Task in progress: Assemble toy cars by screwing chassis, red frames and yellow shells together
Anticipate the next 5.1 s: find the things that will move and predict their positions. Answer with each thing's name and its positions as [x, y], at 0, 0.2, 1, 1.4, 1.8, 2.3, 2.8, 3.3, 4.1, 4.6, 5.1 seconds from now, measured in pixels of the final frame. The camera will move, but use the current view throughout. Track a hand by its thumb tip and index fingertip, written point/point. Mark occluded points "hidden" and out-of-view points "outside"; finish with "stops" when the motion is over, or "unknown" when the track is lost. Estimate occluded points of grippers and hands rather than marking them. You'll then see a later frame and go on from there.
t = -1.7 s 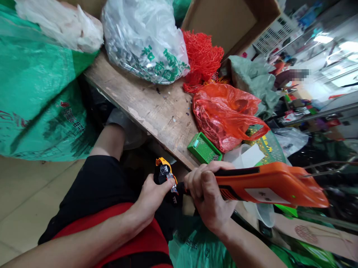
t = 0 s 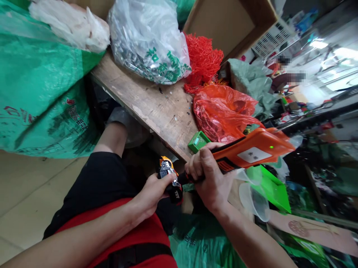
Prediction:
orange and black electric screwdriver: [235, 156] [237, 154] [243, 153] [243, 152] [243, 151] [243, 151] [230, 142] [233, 141] [237, 148] [245, 148] [260, 146]
red frame with yellow toy car shell: [172, 175] [172, 175] [174, 175] [174, 174] [174, 174] [174, 172] [173, 168] [174, 167] [175, 170] [175, 169] [177, 167]
black toy car chassis: [169, 182] [169, 181] [171, 181] [171, 179] [170, 179] [171, 177] [170, 174] [170, 172] [171, 175] [172, 174] [173, 171]
left hand: [178, 174]/[176, 175] [178, 172]/[178, 176] [173, 170]/[176, 174] [173, 172]/[177, 174] [172, 173]/[176, 172] [173, 174]/[176, 170] [171, 168]/[174, 166] [173, 167]/[175, 166] [173, 170]/[175, 168] [175, 173]/[172, 169] [176, 169]/[171, 166]
right hand: [200, 146]/[207, 152] [201, 145]/[208, 151] [205, 144]/[210, 150] [206, 144]/[211, 149] [205, 143]/[212, 149] [208, 142]/[213, 147] [255, 151]/[206, 141] [264, 148]/[207, 138] [207, 142]/[207, 147] [210, 141]/[209, 144] [220, 133]/[221, 145]

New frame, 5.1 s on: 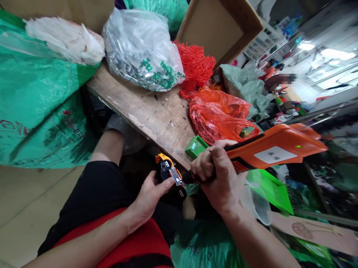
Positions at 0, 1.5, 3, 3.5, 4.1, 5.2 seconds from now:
orange and black electric screwdriver: [252, 154] [239, 157] [264, 107] [268, 100] [225, 38] [225, 38]
red frame with yellow toy car shell: [175, 173] [170, 175] [164, 173] [163, 174] [158, 168] [158, 169]
black toy car chassis: [171, 179] [167, 181] [159, 176] [160, 177] [154, 174] [153, 174]
left hand: [173, 177]/[169, 172] [170, 178]/[167, 176] [163, 174]/[160, 173] [161, 171]/[162, 173] [158, 169]/[159, 170] [158, 173]/[154, 170]
right hand: [213, 142]/[215, 152] [202, 149]/[206, 157] [344, 78]/[258, 97] [233, 109]/[246, 101] [162, 177]/[161, 169] [158, 184]/[152, 163]

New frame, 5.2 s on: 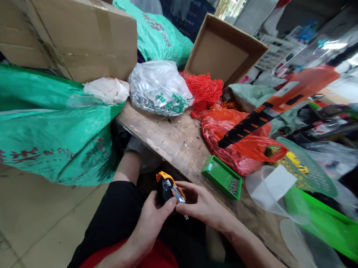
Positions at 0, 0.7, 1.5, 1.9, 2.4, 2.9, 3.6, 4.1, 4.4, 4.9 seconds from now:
red frame with yellow toy car shell: [176, 191] [183, 182] [214, 175] [209, 198] [190, 227] [179, 241] [174, 265] outside outside outside
black toy car chassis: [170, 197] [168, 192] [183, 140] [188, 145] stops
left hand: [175, 196]/[171, 193] [169, 188]/[165, 186] [180, 146]/[175, 149] [190, 166]/[185, 159] [184, 204]/[185, 205] [170, 217]/[174, 218] [171, 237]/[173, 243] [171, 254]/[175, 259] [171, 260]/outside [172, 266]/outside
right hand: [176, 210]/[169, 185] [181, 194]/[180, 176] [233, 168]/[206, 164] [225, 183]/[196, 184] [201, 207]/[185, 219] [186, 226]/[178, 228] [180, 242]/[171, 242] [181, 250]/[176, 265] [180, 259]/outside [179, 263]/outside

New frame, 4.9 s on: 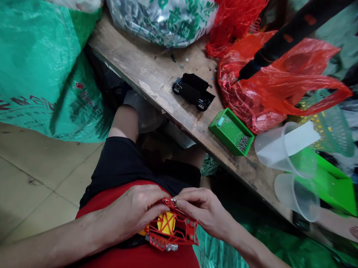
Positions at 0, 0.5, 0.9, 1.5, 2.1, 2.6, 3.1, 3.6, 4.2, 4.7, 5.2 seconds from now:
orange and black electric screwdriver: [296, 30] [296, 30] [296, 30] [296, 30] [296, 30] [296, 30] [296, 30] [296, 30] [296, 30] [296, 30] outside
red frame with yellow toy car shell: [168, 224] [169, 230] [169, 233] [168, 234] [169, 233] [172, 202] [166, 168] [158, 170] [159, 167] [164, 162] [167, 157]
left hand: [167, 204]/[169, 206] [172, 209]/[167, 215] [172, 209]/[162, 218] [168, 213]/[167, 219] [168, 210]/[165, 219] [168, 186]/[173, 187] [173, 181]/[175, 185] [168, 167]/[173, 173] [168, 161]/[168, 169] unknown
right hand: [174, 203]/[168, 212] [173, 209]/[172, 219] [175, 209]/[172, 219] [175, 210]/[172, 226] [172, 215]/[173, 224] [180, 191]/[176, 190] [191, 180]/[179, 163] [186, 192]/[170, 171] [201, 164]/[195, 152] [329, 16]/outside outside

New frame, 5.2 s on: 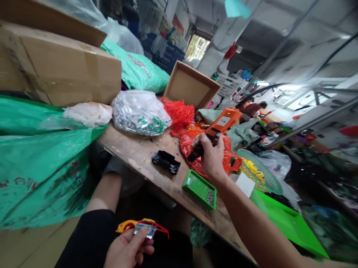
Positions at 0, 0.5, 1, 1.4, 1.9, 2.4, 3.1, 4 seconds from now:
orange and black electric screwdriver: [215, 132] [212, 165] [194, 194] [190, 195] [187, 197] [185, 201] [183, 203] [222, 142]
red frame with yellow toy car shell: [153, 226] [156, 220] [159, 220] [159, 221] [159, 222] [159, 225] [159, 225] [161, 218]
right hand: [200, 134]/[204, 134] [194, 159]/[198, 159] [179, 186]/[185, 186] [176, 188]/[183, 188] [175, 191]/[182, 191] [173, 192]/[182, 195] [170, 194]/[180, 196] [206, 148]/[209, 144]

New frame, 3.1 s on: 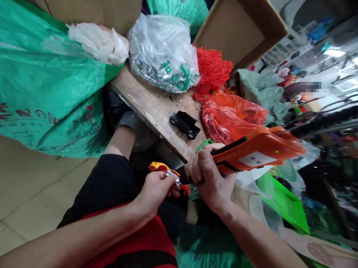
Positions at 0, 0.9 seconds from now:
orange and black electric screwdriver: [239, 156] [296, 94]
red frame with yellow toy car shell: [169, 176] [174, 171]
left hand: [176, 177]/[179, 185] [178, 169]/[176, 179]
right hand: [199, 148]/[206, 154] [255, 106]/[259, 103]

